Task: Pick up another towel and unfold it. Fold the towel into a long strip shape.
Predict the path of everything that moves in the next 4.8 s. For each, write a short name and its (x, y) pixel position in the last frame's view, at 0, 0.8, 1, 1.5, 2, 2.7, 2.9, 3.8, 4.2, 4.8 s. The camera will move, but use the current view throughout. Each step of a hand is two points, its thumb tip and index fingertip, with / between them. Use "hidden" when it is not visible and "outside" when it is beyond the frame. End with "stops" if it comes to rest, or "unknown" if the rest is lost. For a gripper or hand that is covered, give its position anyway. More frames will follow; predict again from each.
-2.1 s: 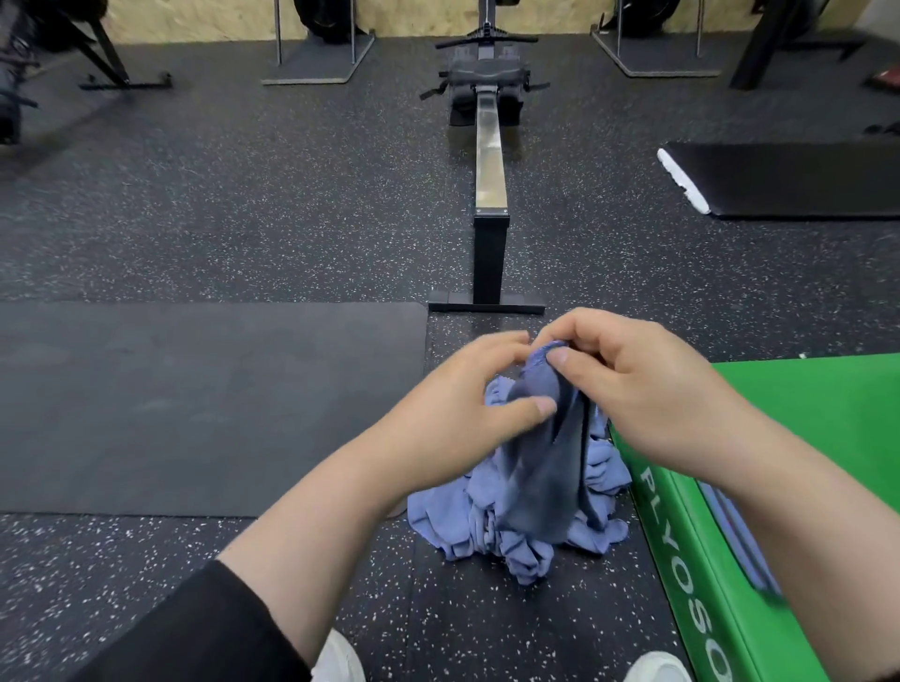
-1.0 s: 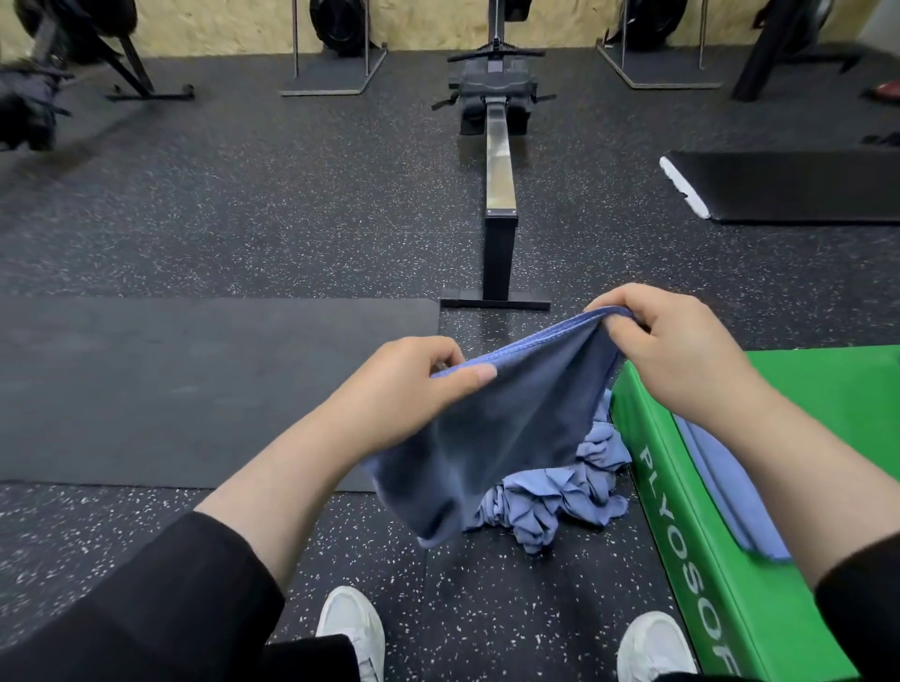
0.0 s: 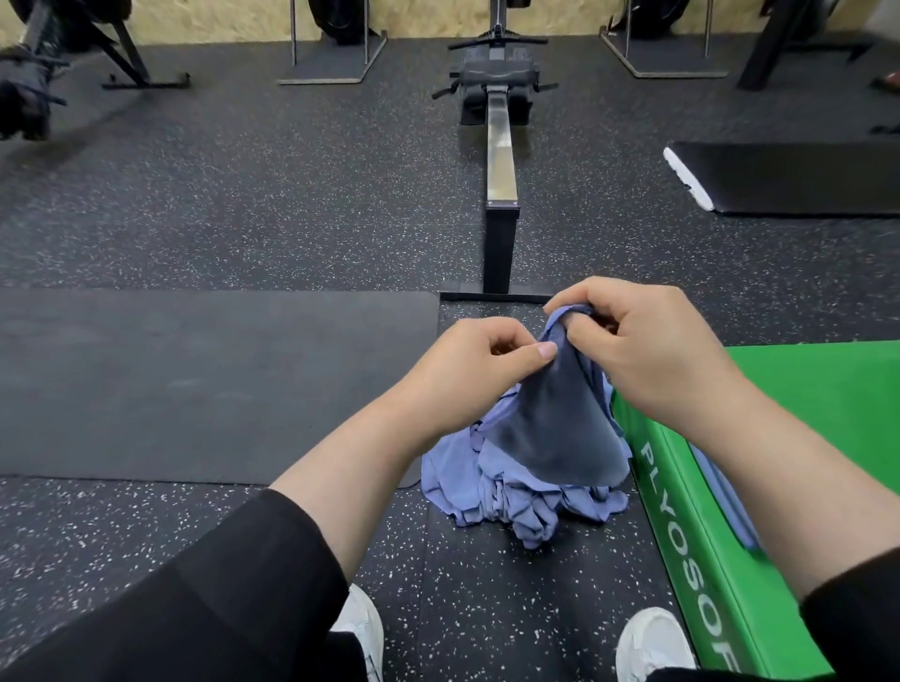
blue microfiber towel: (560, 415) (524, 400) (518, 402) (525, 396) (521, 406) (520, 404) (509, 381) (475, 430) (533, 381) (502, 360)
left hand: (553, 347)/(534, 375) (473, 360)/(475, 387) (445, 388)/(461, 387) (356, 378)/(376, 383) (382, 358)/(388, 354) (383, 309)/(376, 331) (383, 285)/(370, 314) (509, 305)/(490, 320) (469, 372)/(457, 376) (378, 307)/(380, 326)
right hand: (576, 323)/(544, 317) (614, 298)/(583, 297) (605, 304)/(576, 303) (650, 327)/(641, 338) (676, 341)/(648, 344) (685, 326)/(663, 335) (687, 332)/(663, 339) (490, 342)/(510, 354) (551, 285)/(549, 287) (631, 288)/(610, 283)

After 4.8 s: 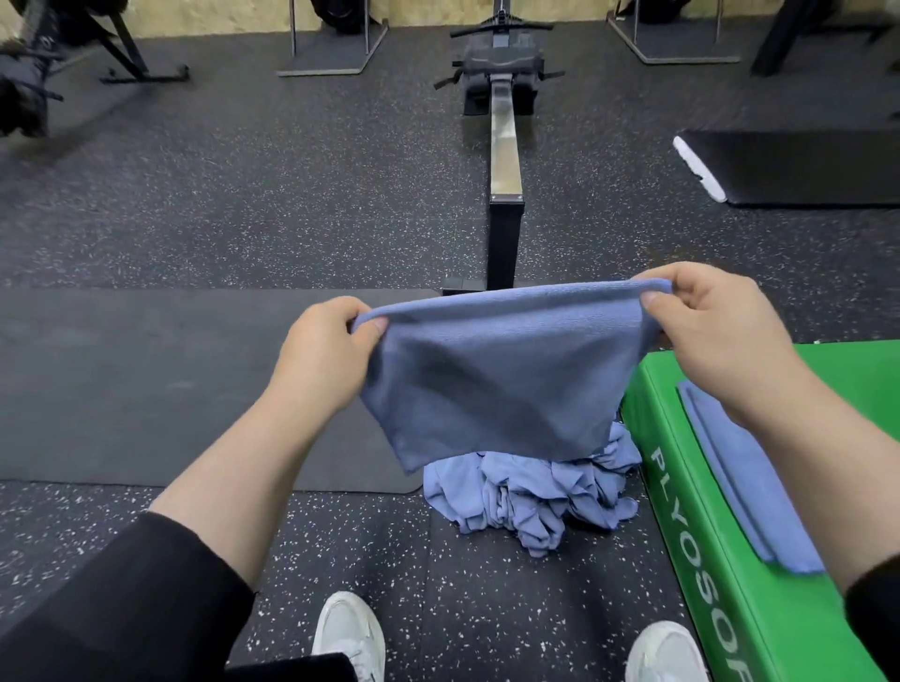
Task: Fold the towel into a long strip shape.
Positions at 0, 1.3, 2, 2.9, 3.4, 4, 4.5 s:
blue microfiber towel: (506, 373) (508, 398) (514, 392) (502, 373) (508, 390) (490, 386) (523, 387)
left hand: (372, 315)/(374, 336) (505, 337)/(510, 338) (467, 340)/(477, 321) (448, 344)/(435, 351) (450, 329)/(457, 322) (440, 315)/(457, 325) (508, 355)/(481, 364)
right hand: (647, 295)/(624, 290) (526, 351)/(503, 368) (551, 342)/(526, 350) (579, 330)/(569, 345) (585, 313)/(567, 325) (532, 326)/(549, 296) (537, 333)/(543, 344)

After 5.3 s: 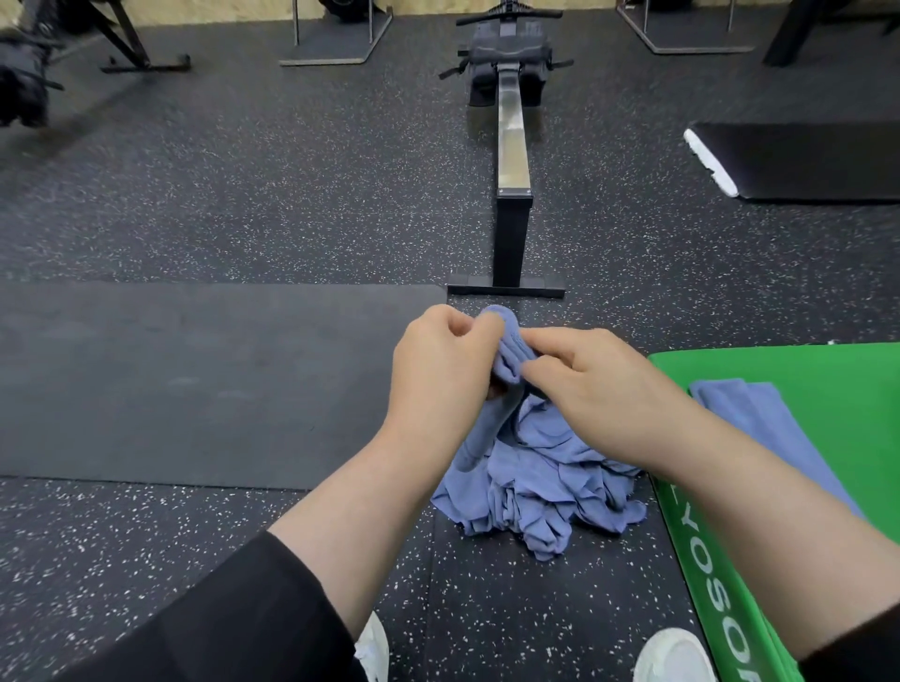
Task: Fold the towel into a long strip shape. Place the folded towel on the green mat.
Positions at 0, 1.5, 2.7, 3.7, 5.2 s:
blue microfiber towel: (498, 382) (546, 369) outside (871, 487) (803, 421)
left hand: (488, 331)/(482, 351) (525, 269)/(519, 265) (858, 190)/(855, 187) (802, 392)/(798, 363) (510, 436)/(503, 436)
right hand: (530, 367)/(519, 380) (529, 386)/(522, 373) outside outside (592, 464)/(584, 443)

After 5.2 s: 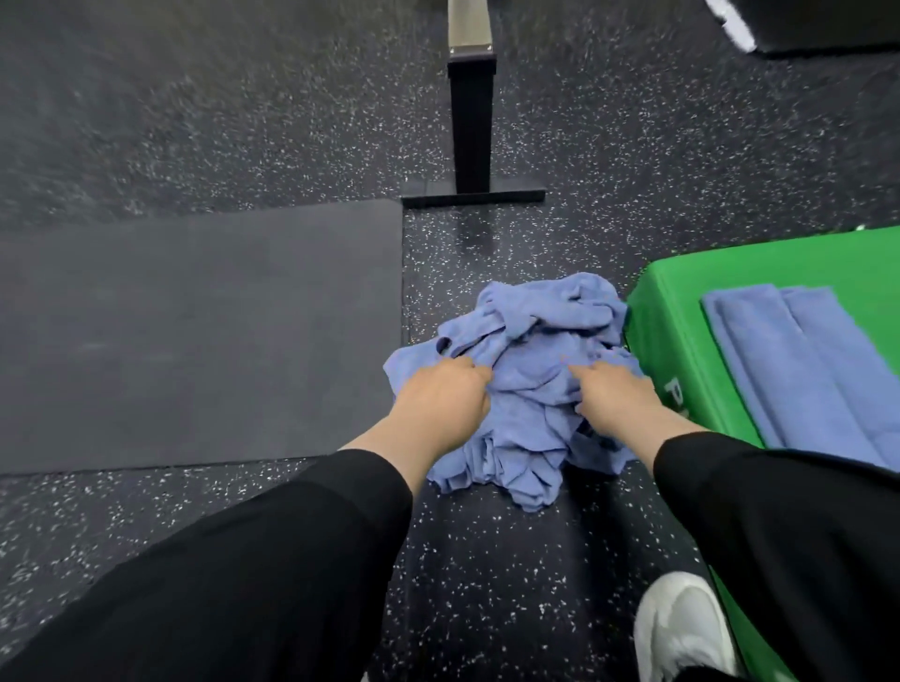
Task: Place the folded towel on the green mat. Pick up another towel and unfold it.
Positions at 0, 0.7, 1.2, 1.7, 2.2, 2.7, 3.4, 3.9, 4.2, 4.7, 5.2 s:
blue microfiber towel: (541, 373) (587, 306) (583, 455) (515, 484) (510, 329) (402, 373) (501, 379) (509, 397) (513, 422) (453, 355) (487, 438)
left hand: (479, 387)/(470, 386) (482, 274)/(490, 265) (420, 210)/(447, 179) (460, 315)/(477, 324) (336, 153)/(343, 213) (96, 22)/(180, 151) (452, 209)/(441, 258) (409, 179)/(429, 113) (482, 241)/(509, 229) (303, 147)/(311, 175) (406, 211)/(403, 256)
right hand: (584, 404)/(574, 379) (615, 235)/(602, 233) (612, 253)/(570, 263) (564, 307)/(478, 298) (556, 223)/(634, 230) (537, 288)/(586, 320) (482, 248)/(503, 246) (513, 221)/(520, 205) (511, 243)/(456, 243) (522, 233)/(535, 274) (489, 262)/(510, 273)

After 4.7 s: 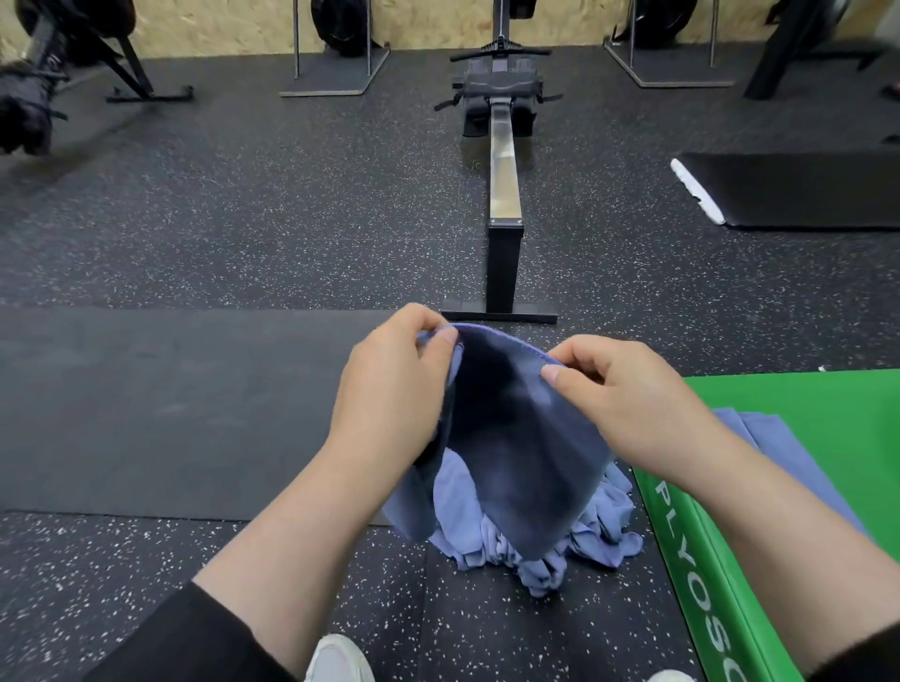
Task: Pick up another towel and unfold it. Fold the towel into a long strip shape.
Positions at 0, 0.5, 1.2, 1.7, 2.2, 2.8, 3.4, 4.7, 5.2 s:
blue microfiber towel: (509, 429) (524, 475) (520, 483) (506, 409) (494, 484) (508, 457) (541, 475) (506, 466) (529, 433)
left hand: (449, 326)/(451, 338) (491, 357)/(486, 377) (522, 382)/(515, 390) (464, 345)/(448, 330) (441, 326)/(450, 348) (538, 377)/(551, 374) (492, 390)/(526, 351) (345, 399)/(377, 398) (356, 361)/(346, 391)
right hand: (546, 371)/(552, 392) (529, 384)/(539, 390) (528, 382)/(528, 387) (555, 360)/(619, 392) (554, 389)/(543, 418) (539, 377)/(505, 377) (556, 388)/(523, 401) (699, 384)/(658, 392) (746, 370)/(703, 373)

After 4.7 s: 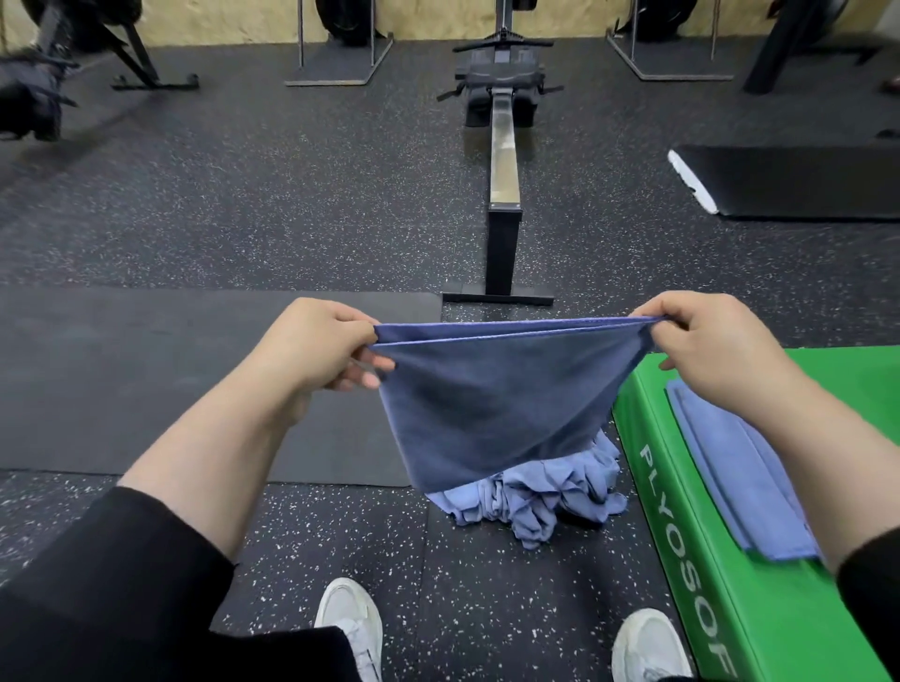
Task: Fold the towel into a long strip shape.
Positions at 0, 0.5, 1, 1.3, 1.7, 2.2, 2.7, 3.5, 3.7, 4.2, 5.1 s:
blue microfiber towel: (499, 397) (518, 364) (523, 398) (496, 403) (474, 442) (524, 385) (488, 360) (509, 369) (510, 414) (516, 386) (527, 393)
left hand: (364, 339)/(390, 341) (375, 304)/(366, 328) (383, 297)/(380, 322) (473, 304)/(467, 323) (535, 308)/(506, 317) (398, 365)/(380, 381) (341, 300)/(351, 318) (393, 303)/(399, 318) (455, 308)/(459, 328) (517, 323)/(513, 339) (497, 368)/(495, 350)
right hand: (663, 329)/(629, 335) (698, 312)/(663, 314) (699, 324)/(668, 332) (635, 356)/(617, 327) (494, 347)/(517, 360) (605, 289)/(605, 311) (639, 297)/(637, 320) (632, 317)/(626, 332) (593, 337)/(591, 361) (526, 333)/(515, 357) (547, 339)/(546, 344)

